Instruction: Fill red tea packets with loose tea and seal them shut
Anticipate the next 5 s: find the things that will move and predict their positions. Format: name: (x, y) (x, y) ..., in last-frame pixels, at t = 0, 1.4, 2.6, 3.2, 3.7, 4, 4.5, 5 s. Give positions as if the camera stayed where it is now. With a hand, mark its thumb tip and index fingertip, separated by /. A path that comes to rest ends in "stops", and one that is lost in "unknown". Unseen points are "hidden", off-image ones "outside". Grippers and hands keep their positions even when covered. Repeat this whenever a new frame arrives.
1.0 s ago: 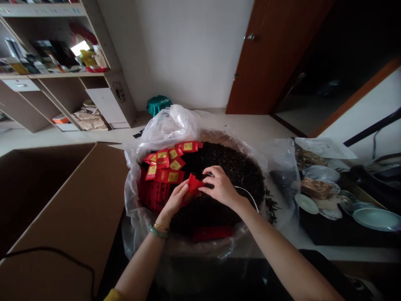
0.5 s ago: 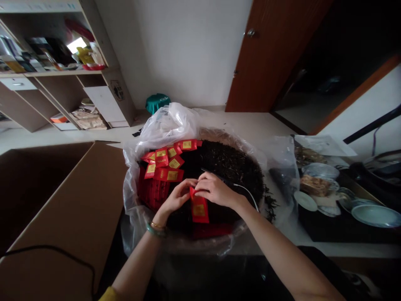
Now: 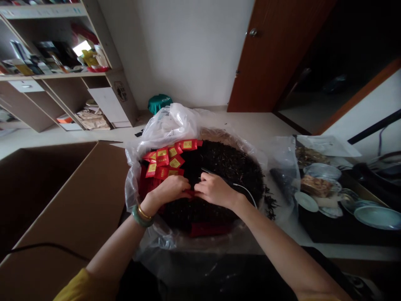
black corded handheld heat sealer: (219, 177) (219, 177) (219, 177) (219, 177) (214, 177) (211, 175) (202, 182) (202, 181)
left hand: (190, 197)/(187, 194) (206, 196)/(200, 191) (193, 180)/(189, 183) (200, 187)/(199, 186) (200, 188)/(199, 185) (200, 189)/(199, 185) (201, 191)/(200, 189) (199, 187)/(198, 185)
right hand: (195, 195)/(198, 193) (200, 190)/(201, 191) (196, 185)/(197, 180) (196, 183)/(199, 186) (213, 183)/(211, 171) (214, 180)/(213, 170) (203, 187)/(202, 179) (203, 185)/(201, 181)

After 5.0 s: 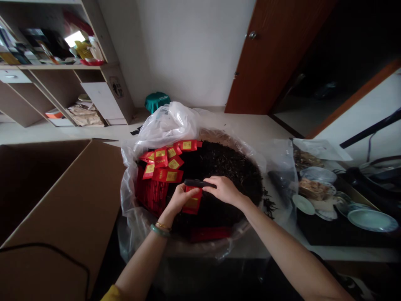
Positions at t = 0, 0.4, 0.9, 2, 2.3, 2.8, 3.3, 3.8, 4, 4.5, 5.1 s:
red tea packet with gold label: (192, 201) (192, 201) (194, 202) (199, 205) (201, 201) (180, 155) (197, 173) (199, 178) (181, 156) (172, 150) (172, 150)
red tea packet with gold label: hidden hidden hidden hidden hidden hidden (210, 227) (210, 221) (210, 214) (204, 189) (203, 188)
black corded handheld heat sealer: (202, 184) (203, 184) (201, 185) (218, 181) stops
left hand: (200, 190)/(198, 188) (200, 190)/(198, 188) (203, 193)/(200, 190) (195, 184)/(194, 195) unknown
right hand: (203, 187)/(201, 183) (203, 191)/(201, 180) (203, 189)/(201, 183) (198, 185)/(198, 183) (201, 181)/(202, 186) (199, 198)/(199, 198) (204, 224)/(202, 223) (210, 217)/(206, 218) (210, 208)/(206, 208) (209, 185)/(207, 175) (209, 180)/(201, 170)

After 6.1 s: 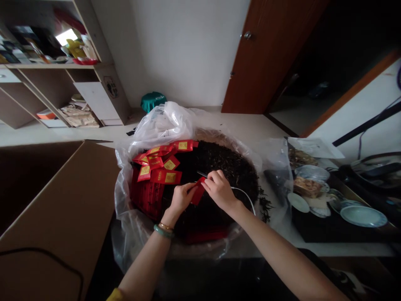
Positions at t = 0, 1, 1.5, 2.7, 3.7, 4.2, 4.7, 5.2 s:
red tea packet with gold label: (198, 191) (202, 187) (199, 191) (195, 195) (193, 190) (192, 195) (188, 194) (184, 188)
left hand: (196, 187)/(198, 184) (203, 192)/(199, 177) (196, 198)/(197, 180) (194, 198)/(192, 182) (194, 199)/(195, 194) (195, 206)/(192, 201) (190, 200)/(188, 200) (186, 193)/(185, 191)
right hand: (203, 182)/(204, 188) (200, 185)/(196, 186) (196, 186)/(190, 190) (196, 183)/(182, 193) (200, 177)/(184, 191) (197, 180)/(180, 192) (200, 202)/(200, 202) (199, 216)/(189, 196)

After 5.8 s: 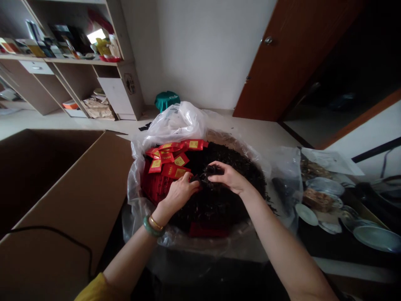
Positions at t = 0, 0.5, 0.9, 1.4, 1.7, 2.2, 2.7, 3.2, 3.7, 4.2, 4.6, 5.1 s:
red tea packet with gold label: (193, 181) (192, 177) (193, 179) (193, 179) (192, 182) (195, 186) (194, 184) (199, 186) (197, 188) (197, 192) (195, 198) (194, 195)
black corded handheld heat sealer: (224, 180) (224, 180) (224, 180) (224, 180) (224, 180) (224, 180) (224, 180) (224, 180) (224, 180) (224, 180) (224, 180) (214, 179)
handful of loose dark tea leaves: (213, 172) (204, 172) (202, 178) hidden hidden hidden hidden hidden hidden hidden hidden hidden
left hand: (197, 188)/(197, 186) (196, 188)/(198, 186) (196, 186)/(197, 184) (195, 185)/(198, 184) (196, 187)/(196, 174) (205, 191)/(200, 184) (201, 188)/(196, 181) (203, 194)/(198, 176) (203, 194)/(200, 185) (199, 183)/(197, 182) (204, 188)/(203, 182) (202, 188)/(201, 186)
right hand: (207, 180)/(205, 170) (201, 179)/(198, 167) (201, 179)/(194, 178) (201, 181)/(194, 180) (197, 182)/(195, 182) (200, 183)/(197, 186) (208, 182)/(203, 178) (206, 186)/(200, 182) (201, 191)/(195, 188) (203, 182)/(202, 176) (203, 182)/(203, 183) (212, 184)/(210, 174)

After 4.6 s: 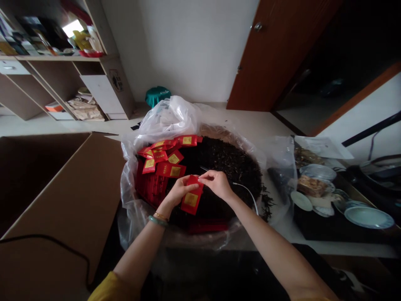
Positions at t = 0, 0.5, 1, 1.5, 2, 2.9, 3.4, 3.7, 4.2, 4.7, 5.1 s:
red tea packet with gold label: (192, 196) (190, 193) (189, 192) (188, 194) (189, 195) (189, 196) (189, 193) (189, 194) (186, 189) (195, 195) (195, 183)
black corded handheld heat sealer: (209, 171) (210, 175) (209, 175) (200, 179) (199, 179) (198, 180) (198, 180) (198, 179) (210, 173) (211, 180) (213, 186)
left hand: (200, 185)/(199, 179) (198, 185)/(197, 183) (197, 183)/(196, 180) (198, 186)/(197, 183) (199, 187)/(198, 186) (199, 187)/(199, 186) (193, 179)/(194, 176) (195, 181)/(194, 172) (187, 174)/(186, 177) (192, 178)/(195, 182) (199, 184)/(198, 181)
right hand: (199, 179)/(198, 179) (208, 179)/(206, 170) (211, 180)/(208, 170) (201, 187)/(198, 175) (199, 184)/(196, 177) (198, 185)/(195, 179) (197, 185)/(194, 177) (198, 184)/(195, 177) (207, 184)/(208, 175) (195, 179)/(197, 180) (203, 168)/(202, 168)

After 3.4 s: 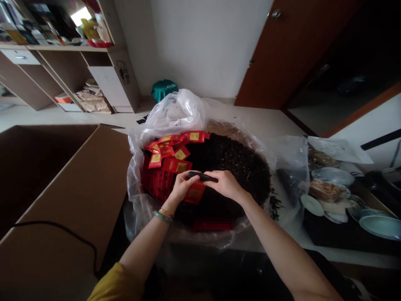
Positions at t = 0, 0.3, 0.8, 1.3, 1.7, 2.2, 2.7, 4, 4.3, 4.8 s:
red tea packet with gold label: (195, 191) (195, 191) (192, 186) (201, 193) (201, 181) (175, 153) (175, 153) hidden hidden hidden
red tea packet with gold label: hidden hidden hidden hidden hidden (213, 224) (212, 215) (200, 191) (203, 175) (205, 178)
black corded handheld heat sealer: (204, 177) (204, 176) (216, 171) (218, 178) (220, 184) stops
left hand: (200, 177)/(200, 173) (202, 178)/(200, 169) (194, 171)/(192, 174) (199, 175)/(202, 179) (206, 182)/(205, 179) (189, 166)/(170, 153) (195, 172)/(188, 156) (201, 181)/(201, 186) (195, 174)/(196, 174) (204, 185)/(202, 169)
right hand: (204, 182)/(200, 175) (204, 181)/(201, 174) (213, 182)/(214, 172) (202, 176)/(204, 177) (211, 165)/(210, 165) (209, 218)/(206, 216) (211, 209)/(207, 210) (204, 178)/(205, 186) (206, 176)/(207, 177) (206, 180)/(202, 180)

